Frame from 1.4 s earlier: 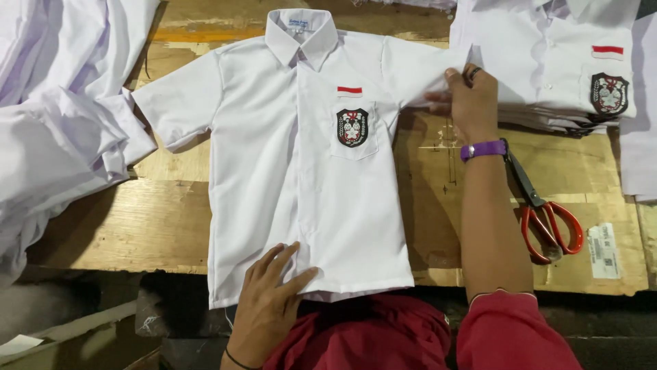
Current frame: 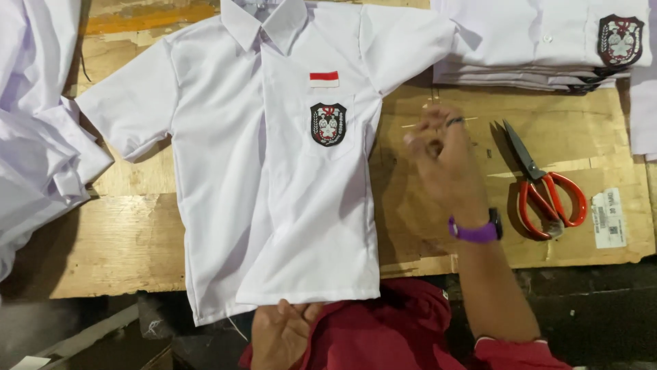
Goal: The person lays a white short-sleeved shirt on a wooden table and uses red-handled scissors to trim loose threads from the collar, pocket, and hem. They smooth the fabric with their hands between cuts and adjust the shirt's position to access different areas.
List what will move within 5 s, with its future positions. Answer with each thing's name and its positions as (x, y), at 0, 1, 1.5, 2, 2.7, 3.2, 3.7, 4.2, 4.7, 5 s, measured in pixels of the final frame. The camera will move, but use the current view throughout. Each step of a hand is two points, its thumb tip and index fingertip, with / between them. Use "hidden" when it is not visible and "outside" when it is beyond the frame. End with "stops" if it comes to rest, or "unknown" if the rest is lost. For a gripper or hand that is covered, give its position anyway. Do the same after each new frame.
white short-sleeved shirt: (272, 154) (270, 173) (270, 175) (271, 171) (275, 163) (275, 171) (275, 165) (272, 158) (270, 153) (272, 150)
red-handled scissors: (538, 181) (538, 181) (538, 181) (538, 181) (538, 181) (538, 181) (538, 181) (529, 184) (438, 196) (417, 177)
left hand: (282, 299)/(286, 268) (368, 296)/(363, 263) (394, 311)/(370, 271) (391, 292)/(383, 312) (388, 303)/(388, 303) (392, 305)/(387, 285) (346, 345)/(363, 300) (364, 114)/(383, 99) (373, 103)/(376, 100) (370, 96)/(370, 96)
right hand: (407, 133)/(423, 110) (378, 66)/(402, 77) (367, 92)/(416, 78) (372, 102)/(402, 82) (432, 123)/(430, 125) (386, 96)/(386, 106) (563, 185)/(571, 176) (523, 211)/(543, 193) (422, 221)/(444, 194) (412, 202)/(427, 172)

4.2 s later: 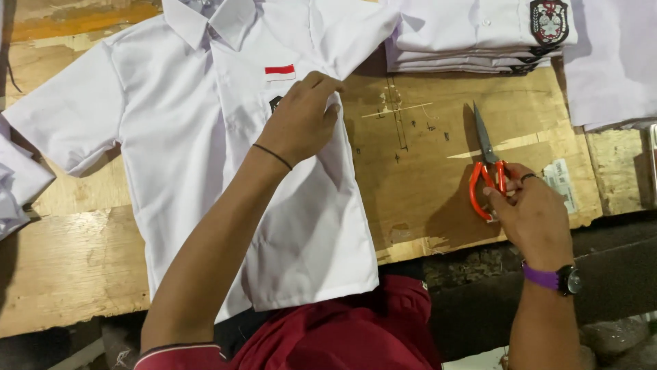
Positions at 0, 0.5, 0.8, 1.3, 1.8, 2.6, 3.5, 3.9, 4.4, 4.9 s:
red-handled scissors: (490, 164) (407, 181) (385, 164) (370, 154) (368, 156) (360, 153) (359, 148) (360, 149) (357, 148) (424, 174)
left hand: (326, 108)/(343, 92) (334, 96)/(337, 93) (331, 90)/(331, 90) (334, 93)/(333, 89) (329, 95)/(332, 91) (329, 90)/(331, 91) (327, 90)/(333, 89) (326, 88)/(331, 89) (325, 89)/(332, 90) (345, 89)/(350, 89)
right hand: (487, 190)/(503, 171) (393, 209)/(412, 180) (382, 191)/(393, 160) (370, 180)/(381, 154) (369, 181)/(384, 152) (355, 174)/(373, 151) (360, 169)/(372, 142) (361, 170)/(373, 146) (359, 166)/(372, 147) (417, 197)/(435, 178)

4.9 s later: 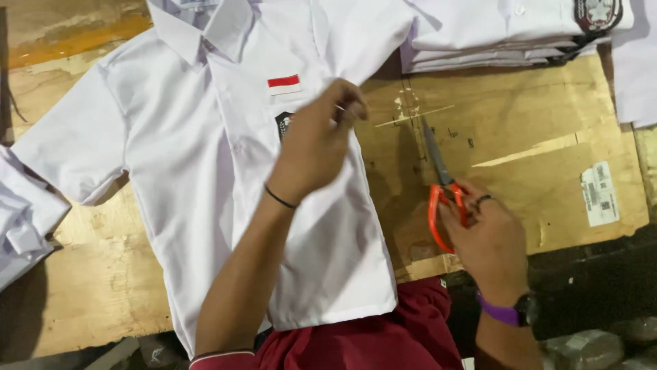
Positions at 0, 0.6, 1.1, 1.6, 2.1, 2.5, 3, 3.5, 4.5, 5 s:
white short-sleeved shirt: (244, 173) (244, 173) (244, 173) (244, 173) (244, 173) (264, 183) (270, 174) (283, 175) (290, 165) (304, 156)
red-handled scissors: (447, 187) (504, 172) (505, 169) (513, 167) stops
left hand: (357, 106)/(363, 105) (319, 368)/(328, 346) (269, 329)/(259, 308) (371, 350)/(374, 298) (221, 332)/(219, 316) (208, 341)/(186, 332) (196, 335)/(208, 335) (255, 338)/(247, 308) (314, 315)/(307, 308) unknown
right hand: (438, 212)/(458, 189) (491, 206)/(516, 192) (486, 213)/(510, 193) (380, 317)/(394, 305) (407, 280)/(412, 277) (429, 272)/(424, 269) (399, 260)/(406, 260) (405, 263)/(418, 242) (216, 46)/(228, 35) (212, 45)/(225, 32)

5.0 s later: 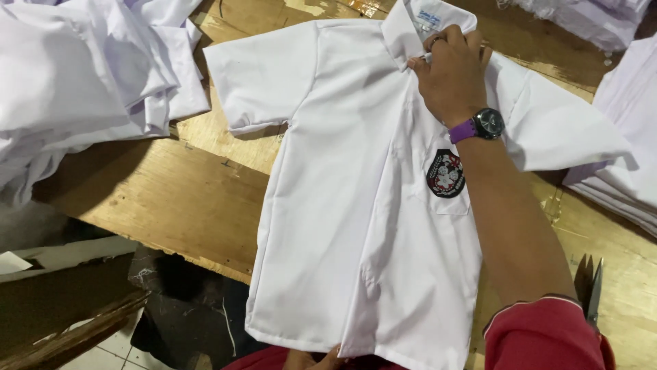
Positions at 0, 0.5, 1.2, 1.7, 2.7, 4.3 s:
white short-sleeved shirt: (385, 185) (386, 191) (373, 192) (339, 176) (365, 186) (370, 179)
right hand: (410, 59)/(426, 56) (524, 172)/(543, 145) (479, 144)/(496, 163) (392, 71)/(405, 67) (573, 88)/(599, 89) (405, 109)/(411, 103)

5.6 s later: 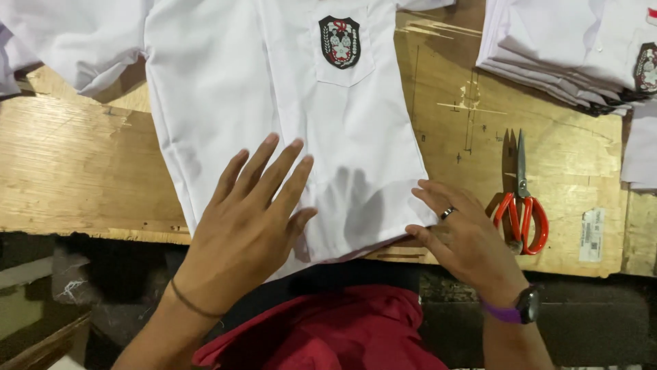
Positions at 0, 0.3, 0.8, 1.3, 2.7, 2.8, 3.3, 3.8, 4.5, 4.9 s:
white short-sleeved shirt: (282, 98) (280, 101) (284, 96) (286, 105) (286, 105) (286, 105) (284, 104) (276, 106) (279, 107) (271, 109)
left hand: (310, 207)/(309, 160) (380, 207)/(389, 159) (387, 178)/(385, 180) (430, 275)/(465, 254) (380, 320)/(383, 262) (373, 328)/(385, 274) (317, 256)/(320, 226) (312, 263)/(317, 228) (285, 256)/(296, 227) (250, 268)/(268, 243)
right hand: (412, 229)/(417, 189) (420, 230)/(423, 205) (455, 225)/(469, 202) (489, 230)/(493, 206) (474, 222)/(473, 210) (472, 221)/(472, 210) (334, 196)/(340, 180) (358, 172)/(358, 178) (324, 262)/(318, 221) (391, 227)/(377, 211)

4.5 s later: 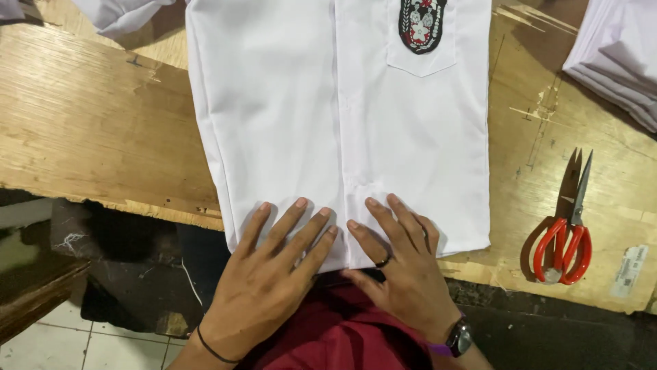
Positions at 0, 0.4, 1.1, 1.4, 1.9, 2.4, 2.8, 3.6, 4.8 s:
white short-sleeved shirt: (344, 92) (341, 97) (344, 112) (345, 119) (342, 121) (336, 119) (324, 125) (320, 135) (331, 114)
left hand: (320, 262)/(335, 231) (283, 273)/(306, 248) (139, 250)/(122, 205) (167, 251)/(107, 221) (166, 255)/(151, 249) (141, 270)/(144, 253) (162, 273)/(136, 254) (174, 299)/(141, 246) (193, 277)/(167, 251)
right hand: (351, 265)/(355, 223) (442, 247)/(424, 224) (571, 233)/(559, 179) (584, 192)/(575, 169) (527, 245)/(495, 215) (245, 247)/(245, 214) (250, 280)/(232, 229) (256, 255)/(257, 252) outside/(211, 363)

